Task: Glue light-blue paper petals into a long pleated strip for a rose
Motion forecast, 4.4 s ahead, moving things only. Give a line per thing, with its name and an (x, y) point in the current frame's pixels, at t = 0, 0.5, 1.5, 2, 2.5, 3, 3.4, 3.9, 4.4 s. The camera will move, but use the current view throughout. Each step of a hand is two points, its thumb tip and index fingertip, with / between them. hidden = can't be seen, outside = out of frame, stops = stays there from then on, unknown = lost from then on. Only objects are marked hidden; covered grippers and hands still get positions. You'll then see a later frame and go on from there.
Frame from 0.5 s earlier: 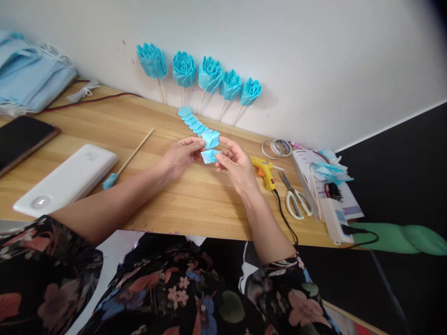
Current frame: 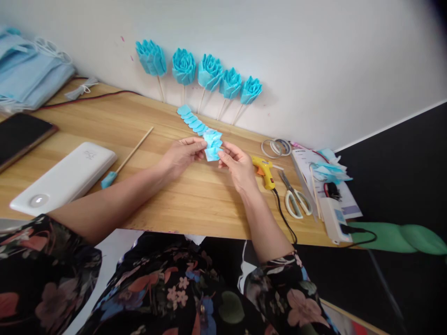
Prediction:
left hand: (210, 143)/(207, 147) (211, 145)/(208, 149) (214, 156)/(207, 160) (216, 146)/(208, 157) (211, 151)/(204, 158) (212, 150)/(204, 156) (213, 150)/(206, 157) (214, 154)/(205, 158) (209, 141)/(207, 152)
right hand: (217, 151)/(217, 142) (218, 148)/(219, 147) (211, 152)/(216, 163) (218, 148)/(221, 164) (211, 153)/(214, 162) (219, 149)/(213, 164) (216, 151)/(224, 166) (216, 152)/(221, 166) (223, 147)/(224, 160)

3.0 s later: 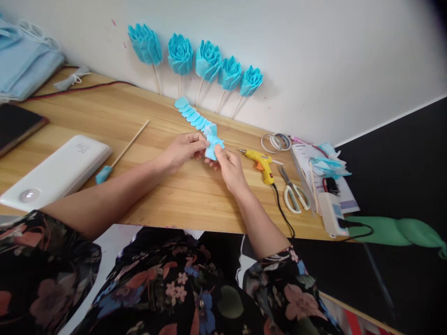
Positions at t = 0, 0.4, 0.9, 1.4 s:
left hand: (210, 144)/(202, 150) (211, 144)/(204, 152) (212, 148)/(203, 152) (208, 134)/(205, 146)
right hand: (217, 142)/(211, 159) (215, 144)/(223, 160) (214, 145)/(220, 161) (222, 141)/(222, 154)

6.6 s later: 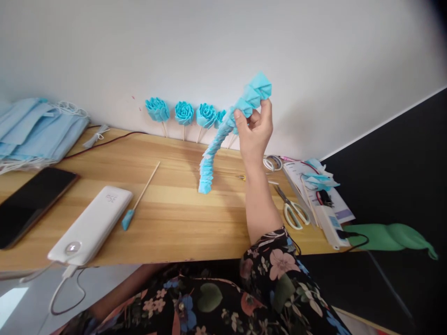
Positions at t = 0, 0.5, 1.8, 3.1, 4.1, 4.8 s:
light-blue pleated petal strip: (222, 133) (241, 135) (228, 138) (236, 141) (233, 139) (236, 136)
right hand: (231, 112)/(237, 91) (247, 107)/(261, 80) (226, 116)/(236, 91) (262, 91)/(249, 114) (258, 93)/(258, 75) (282, 89)/(278, 64)

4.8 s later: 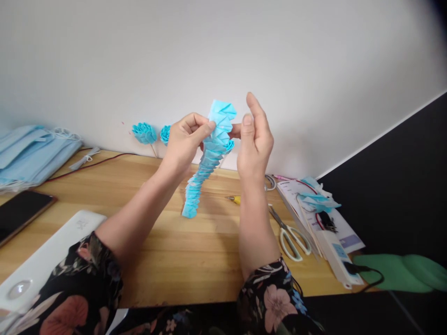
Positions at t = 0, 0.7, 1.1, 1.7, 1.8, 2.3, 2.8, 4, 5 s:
light-blue pleated petal strip: (210, 158) (216, 160) (213, 159) (210, 158) (210, 158) (191, 175) (182, 213) (179, 220) (180, 217)
left hand: (218, 119)/(206, 131) (222, 122)/(212, 133) (218, 123)/(209, 134) (204, 97)/(206, 128) (213, 108)/(206, 131) (187, 132)/(173, 151) (187, 176)/(182, 180) (185, 173)/(183, 185) (188, 181)/(184, 178)
right hand: (246, 115)/(244, 94) (228, 124)/(237, 96) (222, 125)/(231, 100) (217, 128)/(230, 98) (219, 127)/(232, 96) (219, 146)/(202, 127) (193, 171)/(190, 187) (187, 186)/(194, 196) (192, 183)/(194, 195)

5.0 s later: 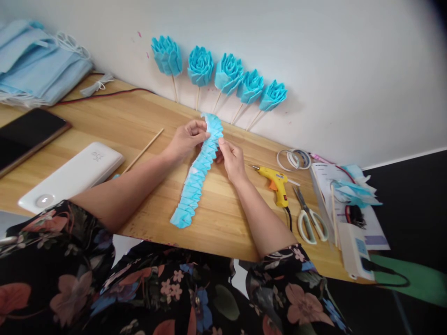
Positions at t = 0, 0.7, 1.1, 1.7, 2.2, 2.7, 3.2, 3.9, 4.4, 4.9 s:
light-blue pleated petal strip: (198, 173) (200, 170) (203, 166) (204, 163) (206, 160) (208, 157) (210, 155) (212, 152) (211, 153) (216, 148)
left hand: (213, 136)/(208, 130) (216, 139)/(208, 144) (216, 128)/(208, 142) (217, 129)/(207, 142) (217, 142)/(207, 146) (215, 131)/(205, 143) (214, 142)/(208, 144) (216, 141)/(209, 145) (213, 141)/(207, 144) (219, 142)/(209, 148)
right hand: (219, 138)/(216, 154) (222, 137)/(220, 155) (216, 140)/(218, 154) (215, 141)/(218, 155) (215, 141)/(220, 155) (213, 142)/(216, 154) (216, 141)/(220, 155) (220, 138)/(221, 154) (221, 137)/(221, 154) (229, 134)/(226, 151)

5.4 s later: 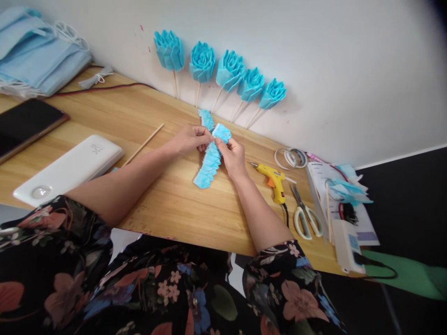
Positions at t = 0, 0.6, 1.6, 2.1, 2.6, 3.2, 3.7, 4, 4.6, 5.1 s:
light-blue pleated petal strip: (214, 146) (214, 145) (218, 142) (216, 143) (215, 141) (216, 141) (216, 139) stops

